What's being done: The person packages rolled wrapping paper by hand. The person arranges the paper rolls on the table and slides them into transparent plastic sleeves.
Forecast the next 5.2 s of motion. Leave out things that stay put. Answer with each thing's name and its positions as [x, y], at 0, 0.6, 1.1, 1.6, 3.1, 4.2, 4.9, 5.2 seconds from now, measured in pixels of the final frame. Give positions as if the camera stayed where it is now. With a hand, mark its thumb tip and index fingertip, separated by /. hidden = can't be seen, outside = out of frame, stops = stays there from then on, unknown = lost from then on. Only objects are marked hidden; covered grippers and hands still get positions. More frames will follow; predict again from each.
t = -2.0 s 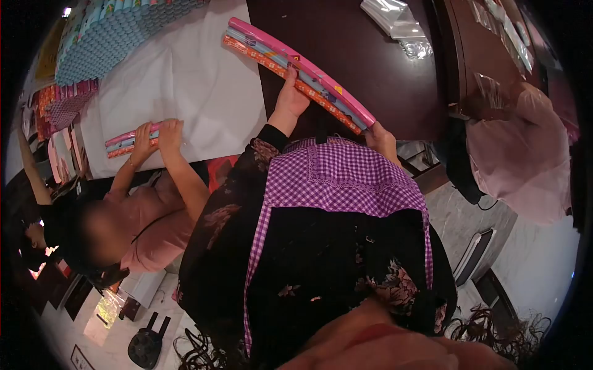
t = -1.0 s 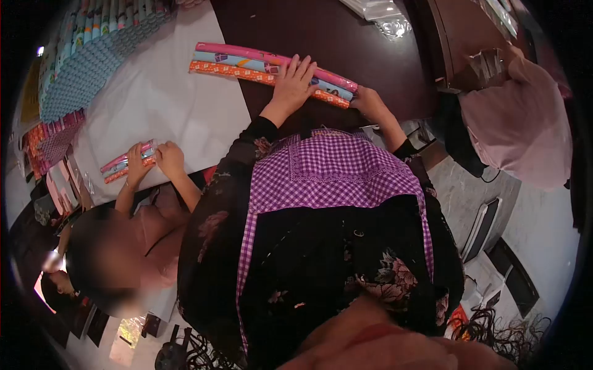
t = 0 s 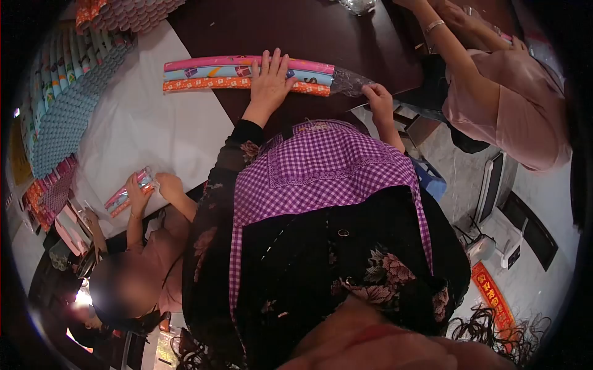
right hand: [365, 87]/[363, 87] [364, 85]/[364, 85] [374, 92]/[370, 86] [361, 97]/[348, 83] [344, 79]/[338, 77] [344, 81]/[345, 70] [336, 76]/[331, 78] [336, 73]/[335, 75]

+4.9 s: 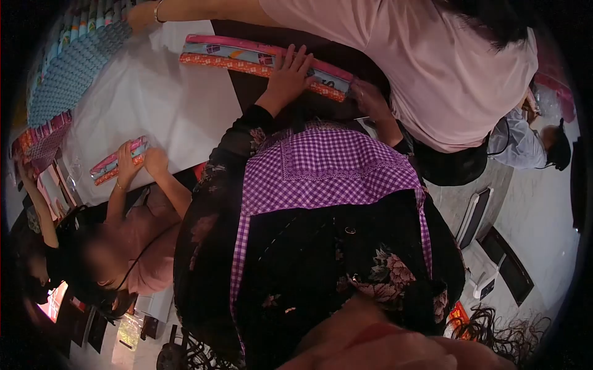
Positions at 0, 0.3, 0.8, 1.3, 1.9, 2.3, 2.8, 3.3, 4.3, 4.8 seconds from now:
right hand: [352, 84]/[347, 85] [353, 82]/[351, 83] [357, 79]/[352, 80] [349, 77]/[349, 81] [347, 77]/[348, 81] [348, 75]/[352, 79] [342, 91]/[341, 94] [343, 86]/[345, 89] [343, 87]/[341, 93] [341, 101]/[339, 101]

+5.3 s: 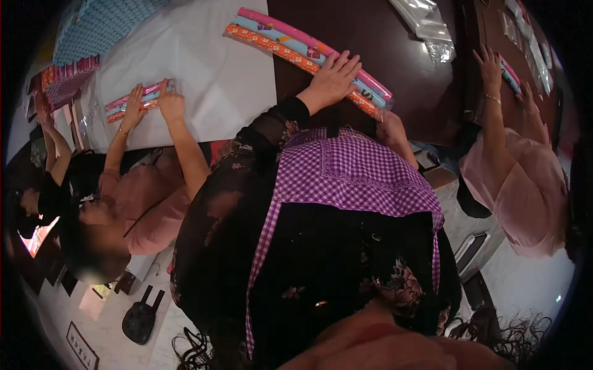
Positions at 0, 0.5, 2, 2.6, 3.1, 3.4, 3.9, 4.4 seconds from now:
left hand: [357, 86]/[359, 64] [356, 87]/[359, 65] [356, 87]/[360, 65] [355, 87]/[359, 65] [356, 88]/[360, 66] [356, 88]/[361, 66] [356, 87]/[360, 65] [349, 85]/[346, 62]
right hand: [375, 110]/[374, 114] [377, 111]/[376, 117] [382, 108]/[380, 111] [381, 109]/[378, 112] [375, 111]/[373, 118] [396, 116]/[391, 119] [372, 121]/[394, 94] [378, 113]/[391, 98]

